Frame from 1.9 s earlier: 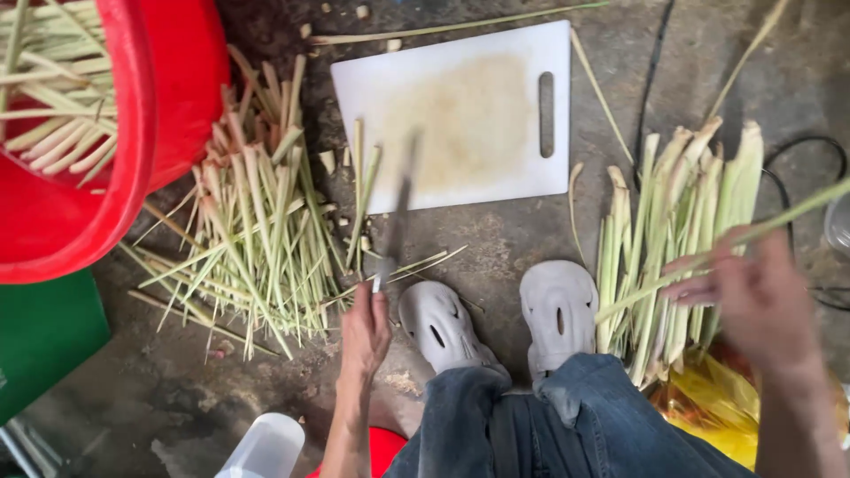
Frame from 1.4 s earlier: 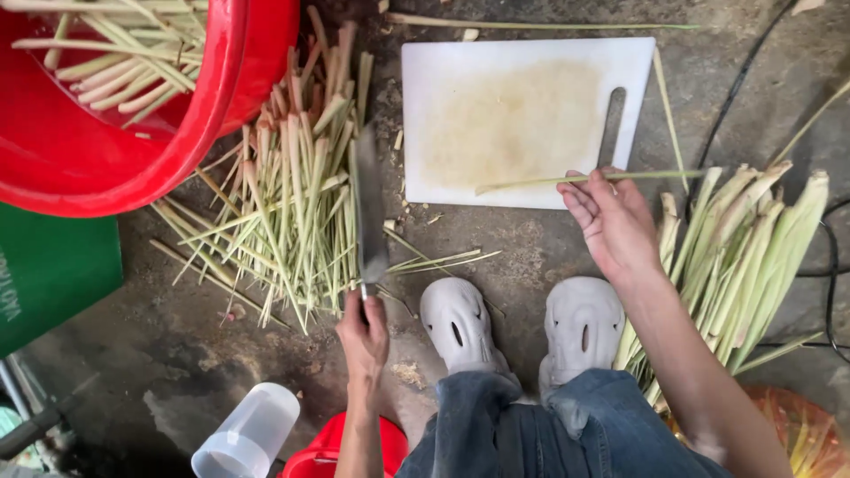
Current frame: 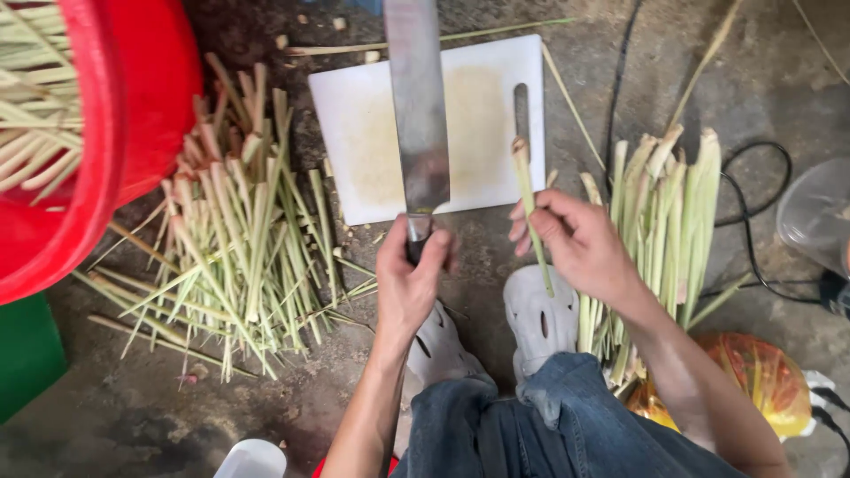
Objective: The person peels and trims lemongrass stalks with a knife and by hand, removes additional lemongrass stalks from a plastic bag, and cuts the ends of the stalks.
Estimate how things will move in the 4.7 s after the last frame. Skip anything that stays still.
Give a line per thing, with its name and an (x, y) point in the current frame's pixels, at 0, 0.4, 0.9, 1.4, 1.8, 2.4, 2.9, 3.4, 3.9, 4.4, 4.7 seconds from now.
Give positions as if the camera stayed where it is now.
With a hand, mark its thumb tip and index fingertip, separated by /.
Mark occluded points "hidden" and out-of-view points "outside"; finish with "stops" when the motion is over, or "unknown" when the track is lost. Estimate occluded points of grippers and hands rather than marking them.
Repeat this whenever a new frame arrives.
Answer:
large kitchen knife with black handle: (420, 119) (385, 116) (289, 154) (472, 181) (365, 174) (377, 158) (384, 144) (292, 140) (292, 140) (268, 144) (278, 142)
thin lemongrass stalk: (533, 216) (457, 247) (377, 255) (306, 262) stops
pale green lemongrass stalk: hidden hidden hidden (575, 223) (494, 213) (504, 197) (508, 198) (450, 212) (437, 248) (436, 247) (450, 240)
left hand: (442, 232)/(443, 229) (436, 214)/(434, 205) (325, 255)/(304, 244) (448, 260)/(439, 259) (358, 254)/(377, 261) (375, 243)/(381, 248) (374, 250)/(384, 249) (378, 227)/(381, 226) (394, 217)/(404, 214) (384, 212)/(402, 211) (359, 205)/(375, 212)
right hand: (533, 214)/(517, 218) (451, 251)/(445, 240) (587, 223)/(601, 212) (578, 186)/(569, 172) (478, 175)/(451, 161) (425, 187)/(434, 184) (431, 186)/(438, 183) (432, 206)/(429, 195) (424, 249)/(423, 234) (426, 240)/(425, 242) (427, 229)/(428, 221)

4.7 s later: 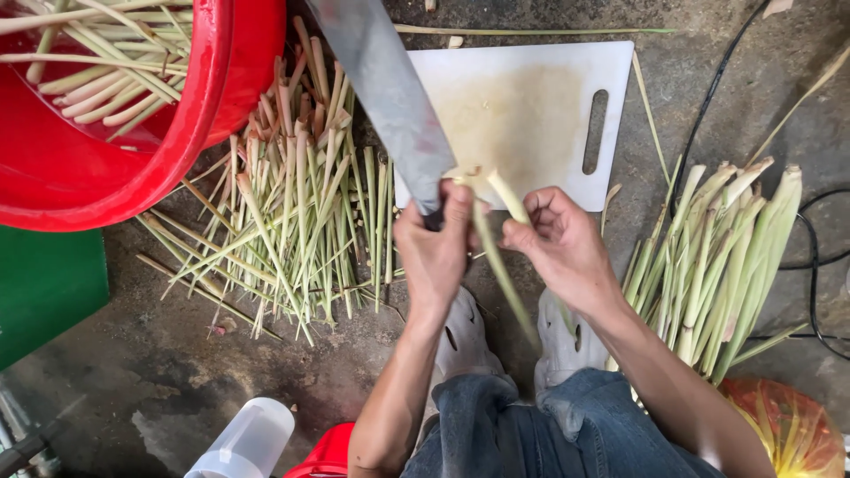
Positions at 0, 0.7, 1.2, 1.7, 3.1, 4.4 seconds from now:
large kitchen knife with black handle: (392, 106) (448, 101) (416, 110) (373, 96) (475, 140) (102, 124)
pale green lemongrass stalk: (534, 242) (533, 255) (533, 250) (552, 223) (578, 220) hidden
brownish lemongrass outer sheath: (499, 266) (291, 189) stops
left hand: (457, 187)/(467, 198) (506, 201)/(507, 195) (498, 204)/(507, 213) (442, 188)/(442, 200) (437, 254)/(445, 253) (245, 192)/(252, 198)
right hand: (513, 226)/(514, 217) (520, 232)/(513, 240) (521, 233)/(521, 236) (545, 191)/(527, 204) (505, 187)/(508, 186) (605, 221)/(604, 213)

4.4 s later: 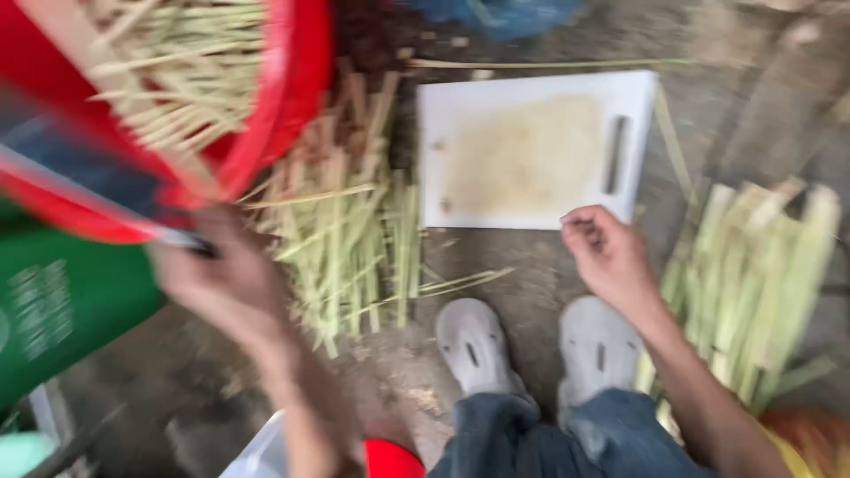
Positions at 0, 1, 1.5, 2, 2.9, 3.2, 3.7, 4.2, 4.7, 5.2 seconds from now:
large kitchen knife with black handle: (86, 179) (464, 152) (440, 134) (410, 139) (371, 130) (307, 142) (384, 143) (342, 138) (426, 196) (400, 196)
slender lemongrass stalk: hidden (576, 246) (507, 250) (502, 249) (522, 268) (508, 262) (491, 270) (502, 259) (526, 230) (524, 219)
left hand: (220, 227)/(227, 233) (508, 261)/(502, 246) (490, 216)/(494, 226) (485, 218)/(487, 227) (438, 216)/(434, 229) (338, 211)/(331, 218) (461, 234)/(469, 231) (401, 221)/(406, 231) (401, 274)/(419, 294) (398, 280)/(412, 287)
right hand: (563, 225)/(562, 217) (579, 240)/(578, 238) (504, 256)/(514, 252) (498, 254)/(513, 246) (506, 232)/(488, 249) (495, 243)/(481, 239) (481, 262)/(477, 256) (489, 235)/(477, 244) (491, 208)/(490, 206) (480, 211)/(481, 204)

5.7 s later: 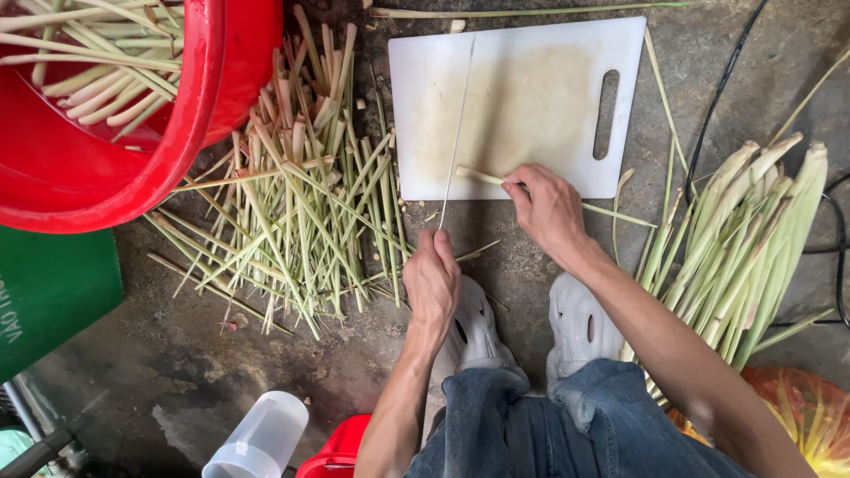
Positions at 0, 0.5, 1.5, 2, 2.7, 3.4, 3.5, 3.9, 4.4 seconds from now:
large kitchen knife with black handle: (457, 139) (464, 151) (497, 170) (515, 180) (399, 180) (447, 159) (448, 156) (448, 164) (444, 208)
leafy green lemongrass stalk: hidden hidden hidden hidden (617, 218) (575, 201) (575, 202) (573, 203) (581, 202)
right hand: (509, 184)/(511, 183) (513, 182)/(514, 178) (672, 227)/(689, 219) (689, 211)/(721, 196) (558, 192)/(558, 171) (499, 196)/(513, 194) (499, 197)/(512, 193) (497, 198)/(511, 197) (510, 175)/(521, 171)

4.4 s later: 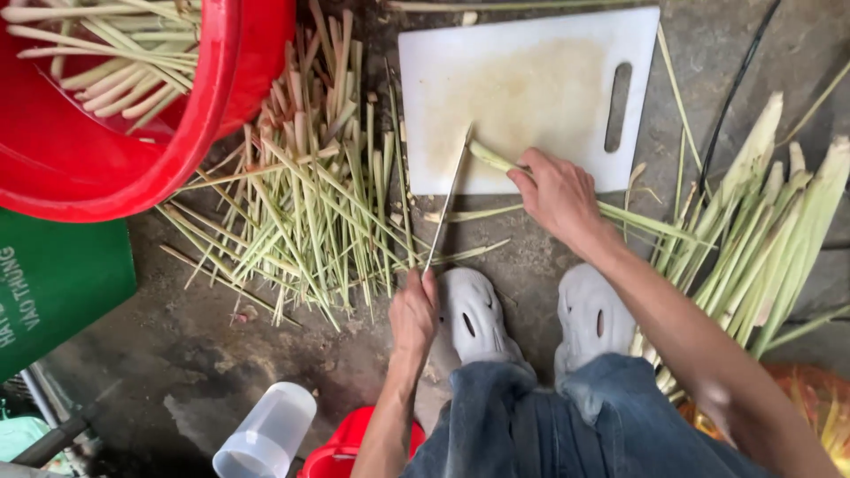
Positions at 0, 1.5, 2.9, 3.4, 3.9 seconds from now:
large kitchen knife with black handle: (446, 206) (445, 128) (454, 126) (298, 139) (458, 130)
leafy green lemongrass stalk: (584, 202) (491, 224) (484, 225) (530, 209) (495, 213)
left hand: (426, 272)/(421, 272) (482, 249)/(471, 243) (479, 233)/(473, 236) (397, 229)/(396, 233) (485, 238)/(480, 234)
right hand: (513, 174)/(524, 169) (492, 219)/(490, 198) (477, 222)/(473, 217) (517, 176)/(504, 165) (503, 199)/(499, 199)

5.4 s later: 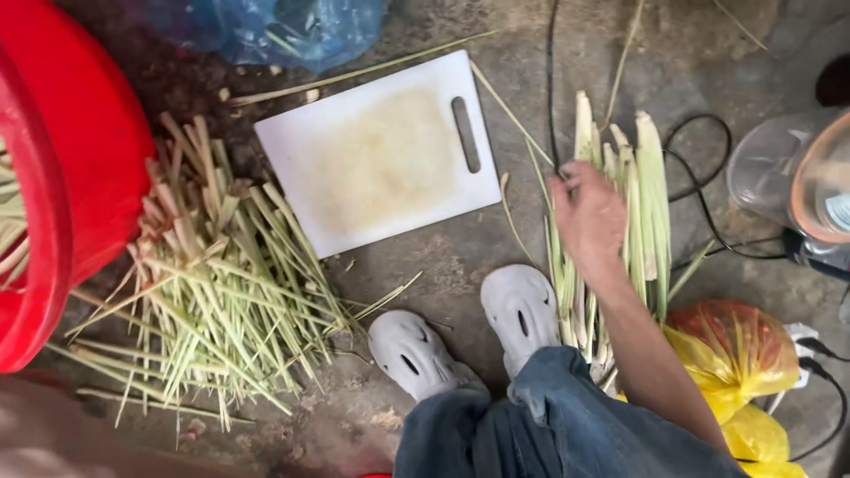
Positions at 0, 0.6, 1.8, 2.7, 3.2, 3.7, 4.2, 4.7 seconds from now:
large kitchen knife with black handle: hidden (300, 274) (324, 203) (215, 217) (182, 216) (204, 208) (170, 218) (184, 228)
thick lemongrass stalk: (584, 206) (553, 161) (434, 218) (379, 248) (367, 269) (359, 273) (354, 276) (407, 246)
pale lemongrass outer sheath: hidden hidden hidden hidden hidden hidden (339, 271) (184, 299)
left hand: (37, 406)/(33, 396) (312, 338)/(330, 342) (334, 280)/(345, 289) (322, 276)/(321, 279) (285, 264)/(289, 263) (305, 254)/(297, 241) (292, 255)/(309, 247) (239, 292)/(237, 288)
right hand: (547, 183)/(559, 172) (551, 139)/(569, 123) (376, 226)/(393, 223) (357, 246)/(366, 230) (356, 254)/(358, 235) (358, 266)/(364, 250) (360, 263)/(360, 258) (374, 239)/(362, 221)

